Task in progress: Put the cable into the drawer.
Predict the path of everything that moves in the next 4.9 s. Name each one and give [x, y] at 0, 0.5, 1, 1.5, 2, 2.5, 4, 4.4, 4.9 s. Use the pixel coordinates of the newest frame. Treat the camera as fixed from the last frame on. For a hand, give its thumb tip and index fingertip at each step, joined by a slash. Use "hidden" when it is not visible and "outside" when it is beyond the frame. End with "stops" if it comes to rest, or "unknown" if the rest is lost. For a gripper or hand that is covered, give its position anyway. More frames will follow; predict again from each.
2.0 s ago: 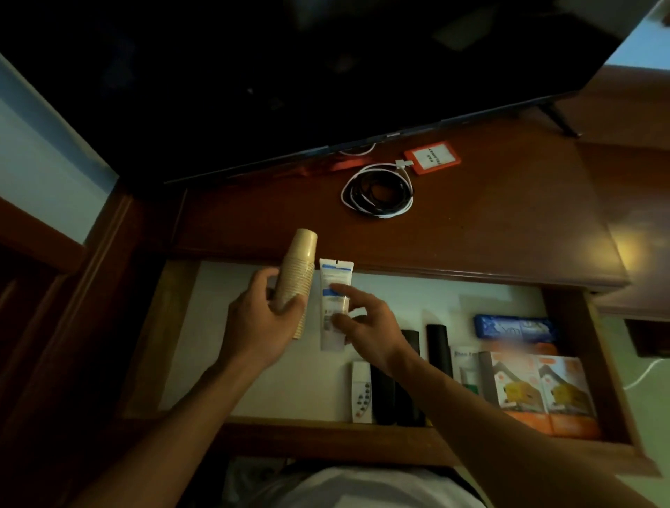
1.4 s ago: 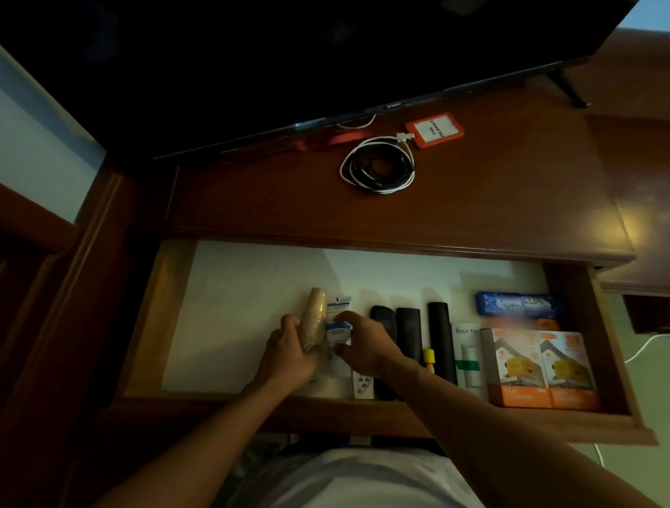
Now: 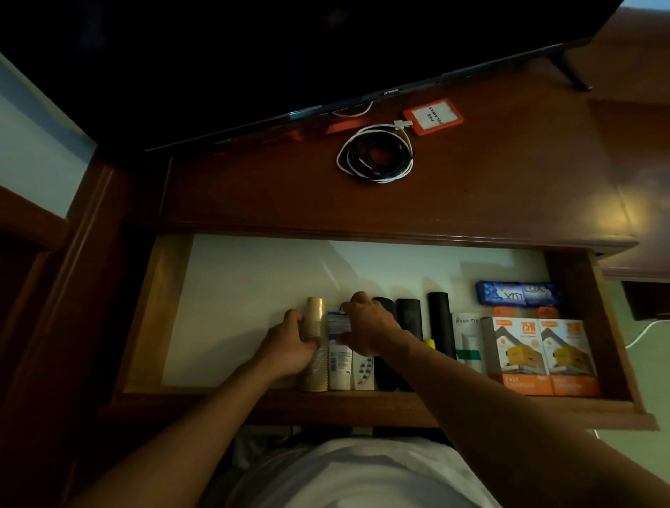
coiled black and white cable: [376, 153] [376, 153] [376, 153] [373, 152] [375, 157] [378, 157] [395, 167] [365, 247] [360, 287]
left hand: [321, 338]/[306, 316] [323, 316]/[308, 295] [346, 198]/[325, 163] [351, 200]/[322, 162] [349, 200]/[322, 163] [349, 202]/[322, 163] [345, 202]/[322, 164] [312, 210]/[303, 178] [322, 209]/[315, 178]
right hand: [337, 339]/[341, 310] [342, 310]/[345, 288] [398, 176]/[402, 175] [389, 144]/[415, 146] [407, 156]/[420, 149] [406, 156]/[414, 143] [428, 174]/[435, 163] [402, 245]/[398, 239] [392, 291]/[393, 286]

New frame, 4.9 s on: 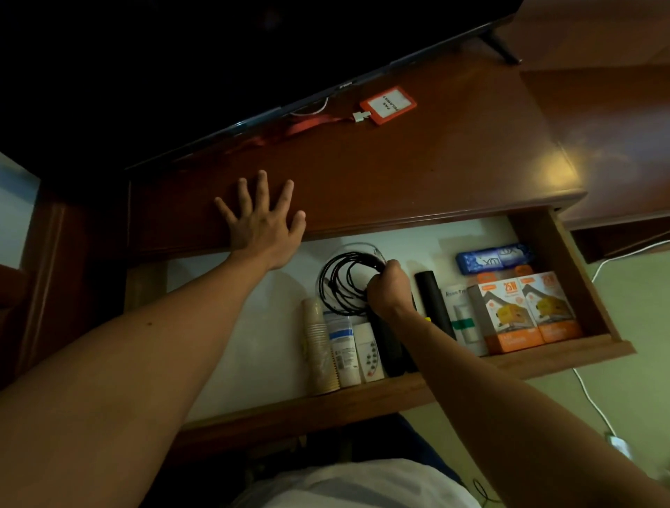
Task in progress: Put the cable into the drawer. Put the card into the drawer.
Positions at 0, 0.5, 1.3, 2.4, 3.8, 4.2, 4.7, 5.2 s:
coiled black and white cable: [352, 281] [347, 266] [338, 270] stops
red card holder with lanyard: [388, 105] [388, 105] [388, 105] [390, 102] [381, 200] [398, 122] [401, 187] [420, 131]
left hand: [301, 210]/[287, 181] [301, 210]/[287, 181] [301, 211]/[287, 181] [356, 174]/[337, 145] [346, 184]/[356, 168] [390, 140]/[395, 166] [398, 140]/[398, 139] [415, 169]/[416, 189]
right hand: [383, 279]/[382, 273] [375, 263]/[377, 254] [364, 263]/[372, 262] [383, 132]/[385, 108] [395, 188]/[389, 190] [427, 124]/[436, 106] [432, 166]/[422, 155] [459, 116]/[463, 97]

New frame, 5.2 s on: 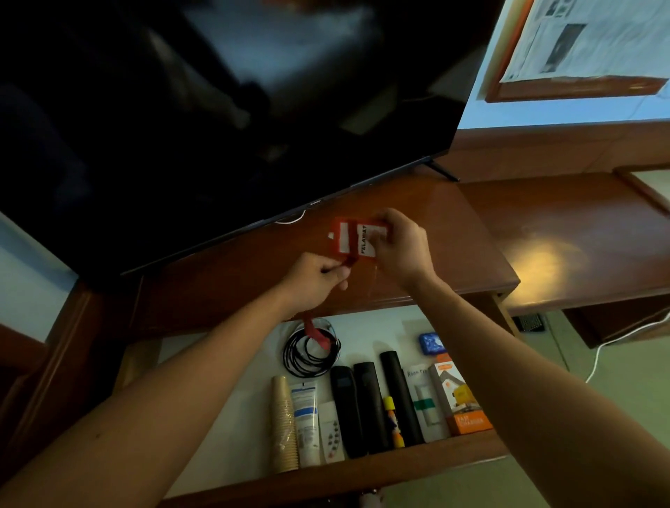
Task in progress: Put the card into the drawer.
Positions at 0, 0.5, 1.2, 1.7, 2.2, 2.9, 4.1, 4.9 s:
red card holder with lanyard: [356, 239] [352, 285] [364, 254] [366, 287] [365, 291] [396, 302] [372, 328] [368, 335]
left hand: [344, 268]/[347, 281] [336, 248]/[341, 244] [358, 284]/[358, 275] [357, 279]/[357, 276] [361, 280]/[356, 272] [367, 265]/[354, 254] [356, 285]/[336, 258] [356, 285]/[336, 259]
right hand: [372, 231]/[374, 219] [365, 271]/[356, 260] [373, 243]/[377, 231] [369, 273]/[364, 264] [367, 298]/[369, 270] [397, 307]/[401, 293] [376, 335]/[381, 314] [371, 342]/[374, 322]

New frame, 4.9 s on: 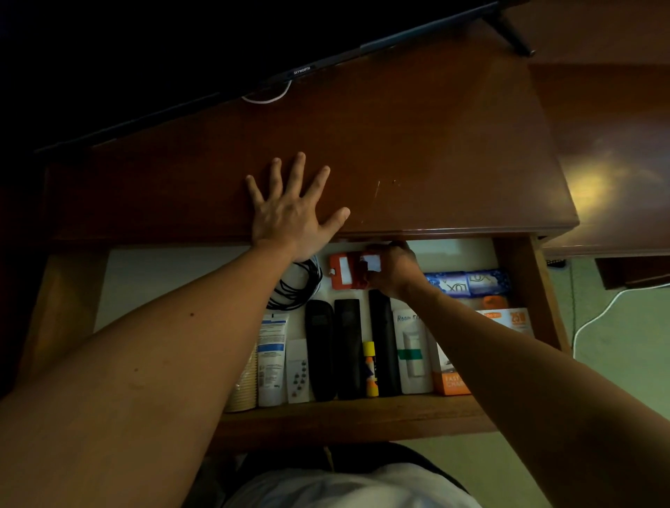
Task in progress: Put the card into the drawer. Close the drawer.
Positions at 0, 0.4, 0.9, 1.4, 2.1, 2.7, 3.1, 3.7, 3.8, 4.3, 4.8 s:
red card holder with lanyard: [356, 269] [357, 269] [356, 291] [356, 291] [356, 291] [356, 291] [356, 291] hidden hidden hidden hidden
wooden drawer: [295, 342] [295, 342] [295, 342] [295, 342] [292, 352] [293, 358] [292, 323] [298, 271] [300, 267] [304, 251] [303, 253]
left hand: [346, 207]/[324, 164] [346, 209]/[324, 165] [309, 246]/[302, 210] [276, 362]/[277, 322] [285, 463]/[262, 383] [285, 457]/[239, 378] [282, 378]/[231, 310] [283, 292]/[253, 207] [283, 279]/[256, 199] [278, 254]/[255, 203] [277, 250]/[259, 196]
right hand: [360, 275]/[368, 251] [362, 278]/[368, 259] [376, 290]/[383, 260] [378, 350]/[376, 323] [386, 462]/[404, 381] [385, 449]/[413, 376] [374, 371]/[413, 311] [368, 292]/[394, 202] [367, 281]/[388, 193] [366, 247]/[386, 190] [371, 243]/[385, 188]

